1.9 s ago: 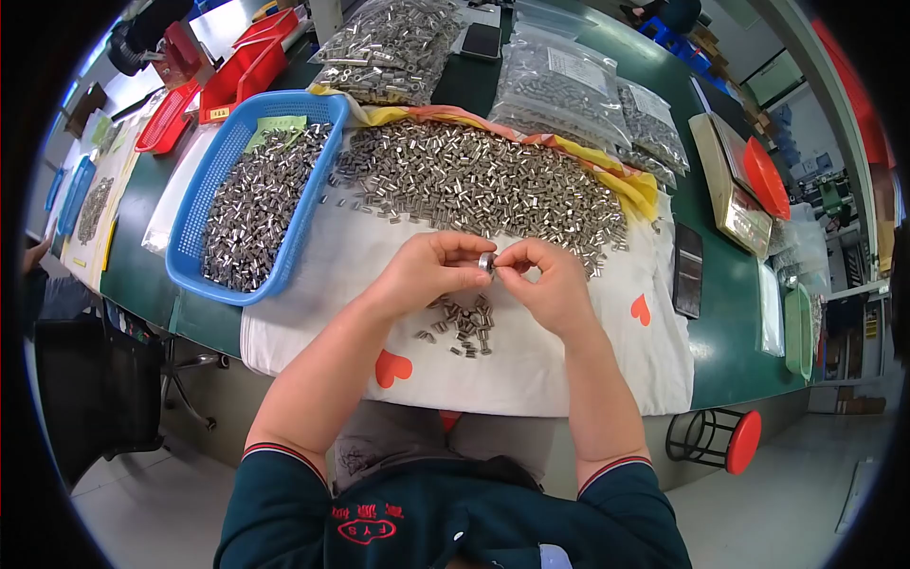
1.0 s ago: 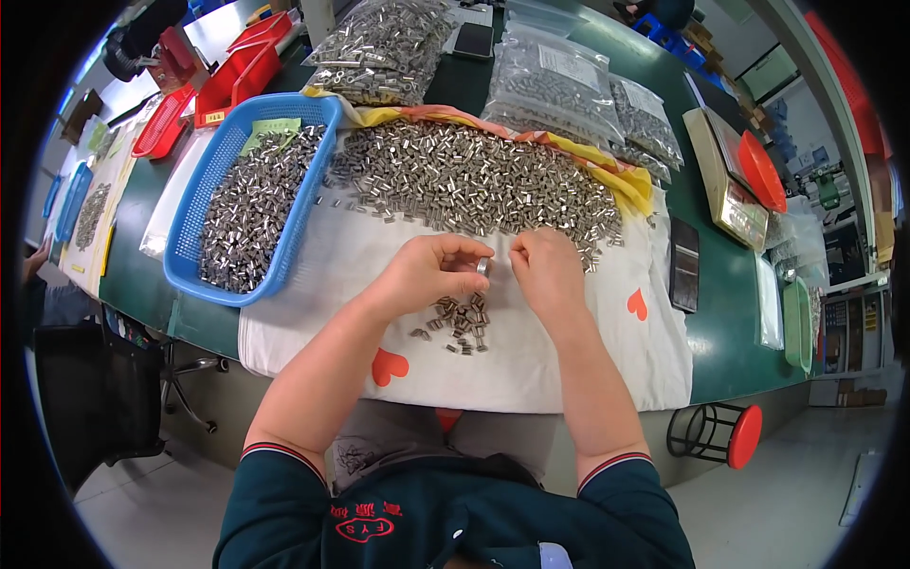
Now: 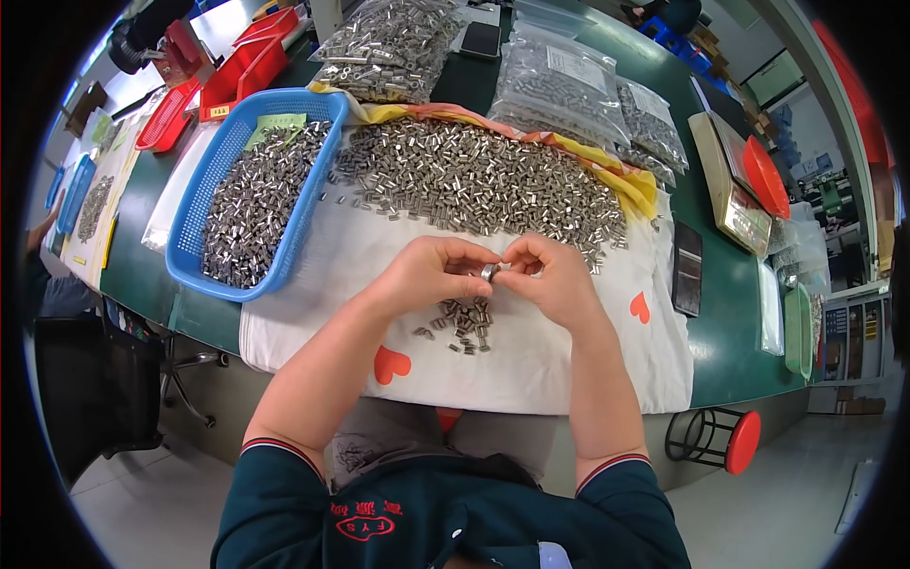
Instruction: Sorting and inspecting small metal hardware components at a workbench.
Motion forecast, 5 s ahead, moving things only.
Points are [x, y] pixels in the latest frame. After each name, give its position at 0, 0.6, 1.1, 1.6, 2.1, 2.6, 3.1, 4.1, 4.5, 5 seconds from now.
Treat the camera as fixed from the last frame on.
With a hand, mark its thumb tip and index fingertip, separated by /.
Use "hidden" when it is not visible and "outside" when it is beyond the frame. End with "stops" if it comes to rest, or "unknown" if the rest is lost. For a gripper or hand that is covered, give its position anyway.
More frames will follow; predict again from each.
silver ring gauge: [489, 272] [487, 259] [484, 254] [479, 258] [495, 299] [478, 255] [484, 256] [486, 276] [486, 258] [493, 262]
left hand: [487, 285]/[493, 260] [485, 281]/[494, 255] [484, 268]/[487, 243] [481, 274]/[484, 246] [483, 317]/[495, 289] [476, 268]/[484, 241] [483, 269]/[485, 243] [483, 294]/[494, 267] [485, 273]/[491, 247] [495, 276]/[496, 251]
right hand: [506, 275]/[509, 266] [511, 251]/[514, 247] [499, 265]/[499, 257] [499, 269]/[498, 261] [550, 257]/[548, 249] [510, 260]/[508, 256] [495, 266]/[497, 258] [544, 252]/[545, 254] [501, 268]/[501, 263] [508, 274]/[509, 264]

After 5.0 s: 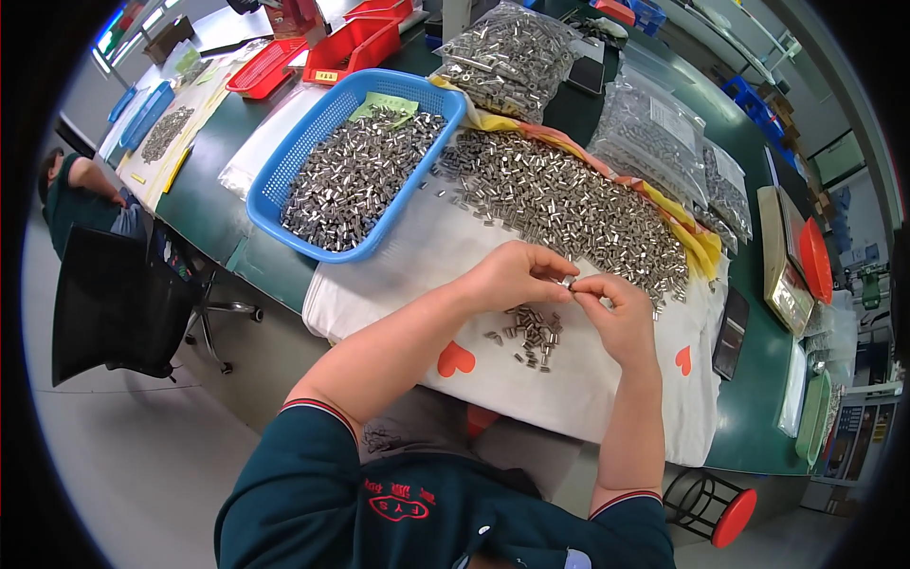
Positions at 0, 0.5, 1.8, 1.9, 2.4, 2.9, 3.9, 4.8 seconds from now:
silver ring gauge: [567, 283] [555, 312] [563, 278] [563, 277] [560, 285] [562, 310] [562, 281] [562, 283]
small metal sleeve: hidden [607, 296] [570, 281] [570, 280] [566, 288] hidden hidden hidden
left hand: [567, 296]/[571, 273] [546, 328]/[562, 306] [561, 289]/[568, 267] [559, 289]/[567, 266] [557, 301]/[569, 277] [557, 325]/[571, 304] [558, 294]/[565, 271] [559, 299]/[569, 280]
right hand: [579, 297]/[582, 288] [613, 306]/[615, 297] [579, 290]/[580, 283] [578, 291]/[578, 284] [572, 298]/[577, 289] [608, 295]/[608, 292] [573, 292]/[577, 285] [601, 290]/[600, 286]

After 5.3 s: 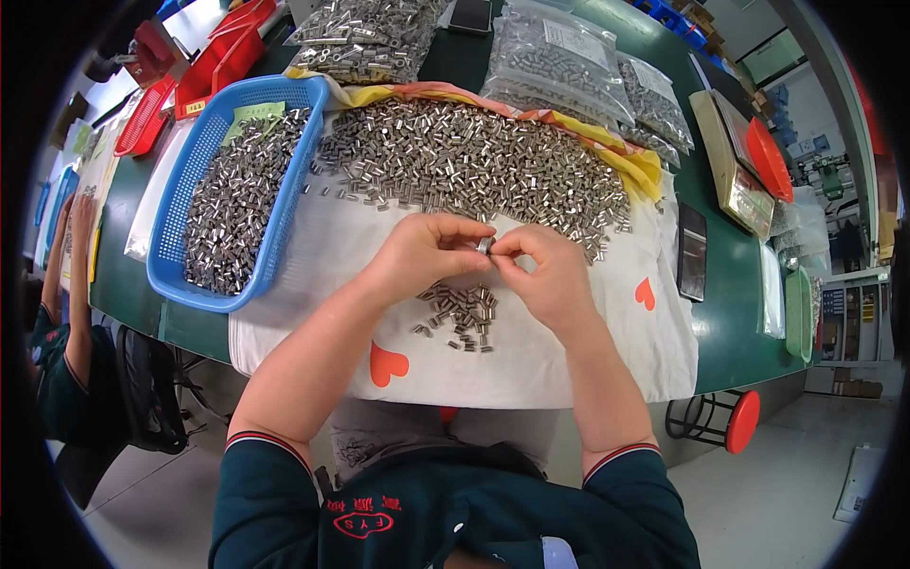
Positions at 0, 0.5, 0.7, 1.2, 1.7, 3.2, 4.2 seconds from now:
silver ring gauge: [485, 246] [487, 271] [493, 309] [480, 249] [482, 246] [479, 244] [495, 312]
left hand: [483, 261]/[489, 235] [485, 287]/[493, 258] [486, 330]/[499, 299] [480, 265]/[489, 240] [478, 262]/[487, 233] [476, 263]/[485, 232] [482, 331]/[500, 299]
right hand: [500, 260]/[499, 252] [509, 262]/[510, 250] [505, 224]/[506, 215] [507, 249]/[505, 240] [495, 258]/[493, 249] [493, 252]/[495, 238] [460, 222]/[449, 210]

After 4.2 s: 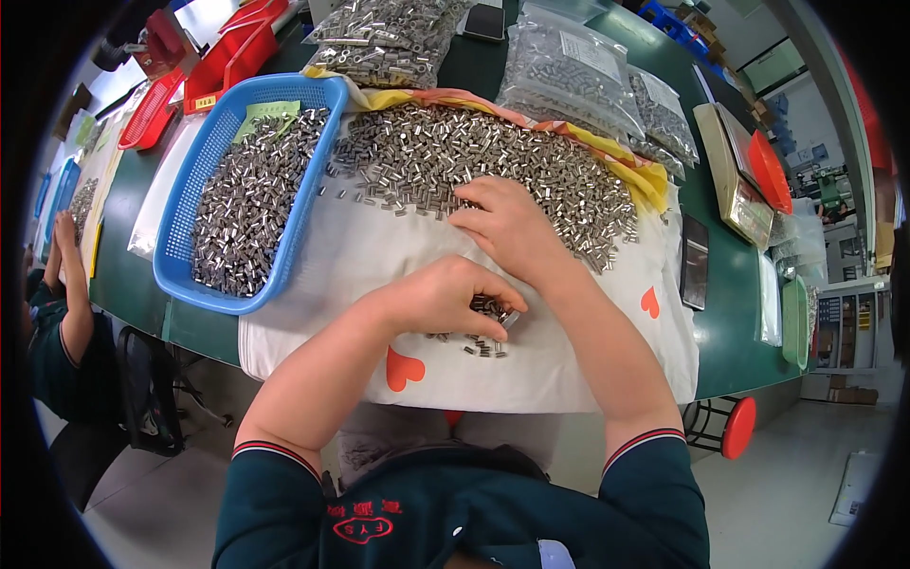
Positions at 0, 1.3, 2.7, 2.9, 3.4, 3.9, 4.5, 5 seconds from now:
silver ring gauge: [509, 319] [502, 252] [511, 284] [510, 282] [500, 248] [498, 247] [509, 292] [497, 251]
left hand: [497, 337]/[515, 306] [496, 273]/[508, 239] [507, 308]/[519, 277] [506, 301]/[518, 272] [498, 263]/[505, 235] [498, 262]/[499, 234] [503, 314]/[514, 283] [497, 267]/[505, 241]
right hand: [475, 228]/[465, 217] [525, 258]/[523, 249] [538, 243]/[539, 238] [543, 248]/[543, 244] [521, 258]/[520, 249] [514, 257]/[516, 251] [521, 229]/[522, 224] [528, 246]/[525, 240]

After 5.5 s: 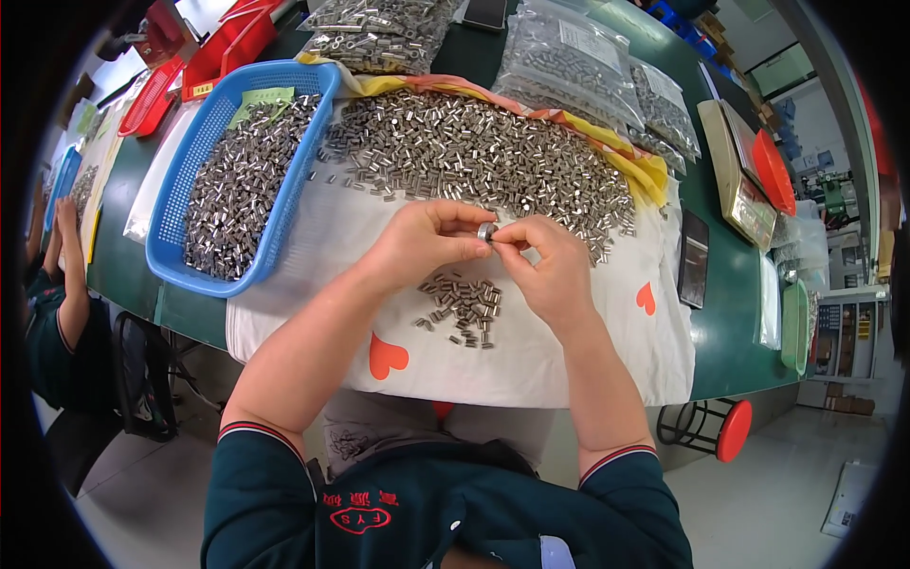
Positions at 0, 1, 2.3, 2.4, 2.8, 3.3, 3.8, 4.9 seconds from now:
silver ring gauge: [486, 232] [484, 240] [512, 264] [514, 241] [516, 227] [514, 252] [516, 285] [513, 223]
left hand: [484, 247]/[491, 221] [482, 257]/[490, 228] [507, 290]/[521, 257] [510, 266]/[519, 235] [509, 246]/[515, 220] [509, 272]/[517, 242] [509, 307]/[526, 278] [505, 246]/[509, 217]
right hand: [506, 244]/[504, 236] [505, 253]/[505, 245] [523, 219]/[527, 218] [533, 219]/[533, 217] [525, 238]/[527, 232] [534, 253]/[534, 243] [510, 218]/[515, 212] [521, 234]/[521, 229]

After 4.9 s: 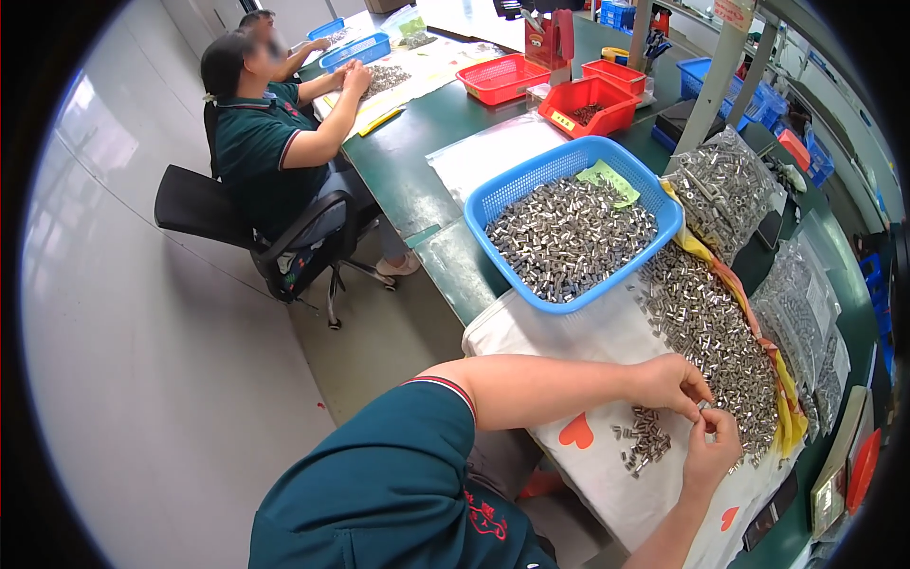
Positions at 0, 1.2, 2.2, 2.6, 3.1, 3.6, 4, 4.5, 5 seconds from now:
silver ring gauge: [704, 407] [686, 443] [707, 406] [698, 396] [691, 406] [686, 403] [670, 439] [678, 417] [686, 398]
left hand: [690, 418]/[703, 400] [671, 454]/[691, 441] [695, 413]/[707, 401] [689, 408]/[702, 394] [683, 411]/[700, 399] [678, 413]/[691, 396] [661, 445]/[678, 431] [666, 428]/[686, 418] [680, 407]/[693, 392]

